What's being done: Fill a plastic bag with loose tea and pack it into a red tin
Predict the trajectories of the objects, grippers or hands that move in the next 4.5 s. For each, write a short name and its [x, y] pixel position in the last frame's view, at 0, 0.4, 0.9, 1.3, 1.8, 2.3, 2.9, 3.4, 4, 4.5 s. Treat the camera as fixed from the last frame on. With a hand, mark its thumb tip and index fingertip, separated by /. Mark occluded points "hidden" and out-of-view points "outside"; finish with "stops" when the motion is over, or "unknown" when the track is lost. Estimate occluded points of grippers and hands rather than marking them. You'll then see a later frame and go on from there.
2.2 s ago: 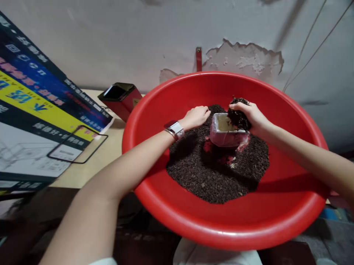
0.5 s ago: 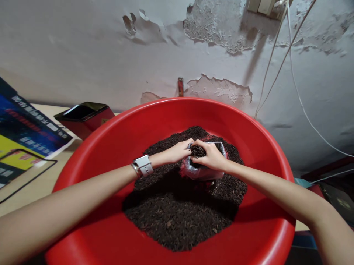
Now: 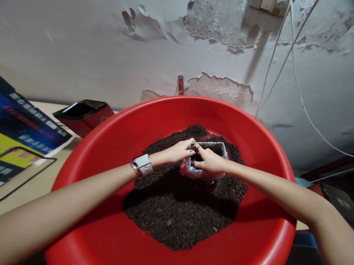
red tin lined with a clear plastic bag: [206, 166] [200, 164] [203, 157] [203, 157] [200, 159] [198, 159] [187, 167] [189, 165] [187, 159] [188, 166]
left hand: [195, 152]/[195, 150] [196, 148]/[193, 148] [193, 143]/[190, 145] [193, 143]/[189, 145] [191, 144]/[189, 146] [185, 149]/[182, 145] [194, 233]/[210, 202] [216, 209]/[210, 205] [203, 177]/[206, 177] [196, 239]/[205, 222]
right hand: [192, 164]/[192, 144] [201, 154]/[202, 150] [197, 233]/[186, 209] [197, 218]/[195, 204] [194, 159]/[198, 152] [206, 147]/[206, 138] [200, 157]/[198, 157] [199, 155]/[199, 156] [200, 153]/[199, 154] [198, 156]/[199, 157]

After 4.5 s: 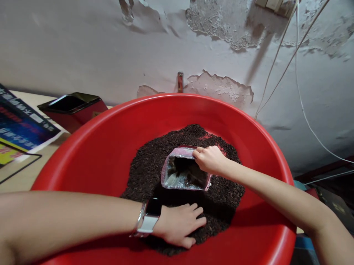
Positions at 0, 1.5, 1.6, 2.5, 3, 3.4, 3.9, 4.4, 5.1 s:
left hand: [191, 245]/[201, 227] [196, 232]/[200, 223] [202, 207]/[203, 201] [185, 246]/[198, 226] [191, 175]/[194, 172] [191, 250]/[212, 231] [189, 244]/[189, 232] [192, 186]/[197, 183] [178, 245]/[183, 229]

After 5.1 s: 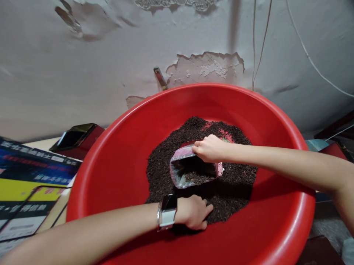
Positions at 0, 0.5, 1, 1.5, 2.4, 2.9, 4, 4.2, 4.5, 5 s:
left hand: [206, 225]/[209, 211] [190, 171]/[196, 168] [217, 223]/[231, 207] [211, 221]/[215, 213] [184, 237]/[218, 204] [221, 223]/[223, 214] [205, 219]/[211, 216] [209, 206]/[212, 202] [201, 182]/[205, 178] [205, 222]/[220, 202]

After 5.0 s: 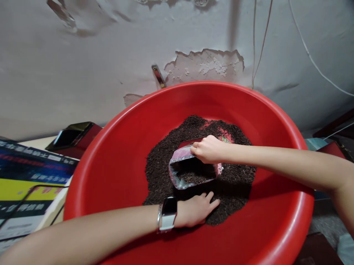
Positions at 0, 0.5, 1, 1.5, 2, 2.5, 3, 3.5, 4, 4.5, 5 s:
left hand: [204, 221]/[219, 201] [216, 197]/[217, 191] [216, 224]/[230, 216] [208, 221]/[208, 207] [192, 175]/[195, 171] [212, 222]/[220, 203] [210, 202]/[214, 201] [219, 220]/[227, 210] [189, 230]/[205, 206] [196, 181]/[200, 170] [197, 210]/[209, 201]

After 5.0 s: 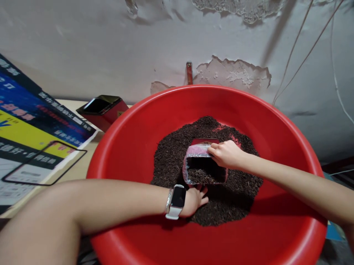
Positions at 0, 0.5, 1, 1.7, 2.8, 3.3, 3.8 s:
left hand: [193, 209]/[206, 203] [219, 207]/[225, 204] [206, 216]/[215, 209] [210, 228]/[218, 220] [195, 225]/[205, 217] [226, 199]/[228, 198] [201, 216]/[215, 218]

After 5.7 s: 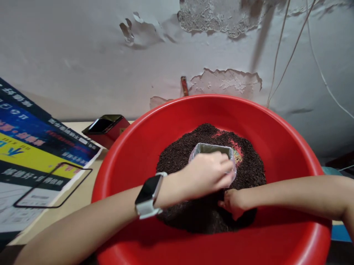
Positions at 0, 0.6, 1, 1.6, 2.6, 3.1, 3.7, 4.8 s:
red tin lined with a clear plastic bag: [213, 162] [212, 164] [206, 170] [212, 166] [213, 173] stops
left hand: [229, 177]/[223, 175] [199, 146]/[200, 146] [202, 155]/[205, 156] [212, 154]/[217, 151] [207, 163]/[217, 158] stops

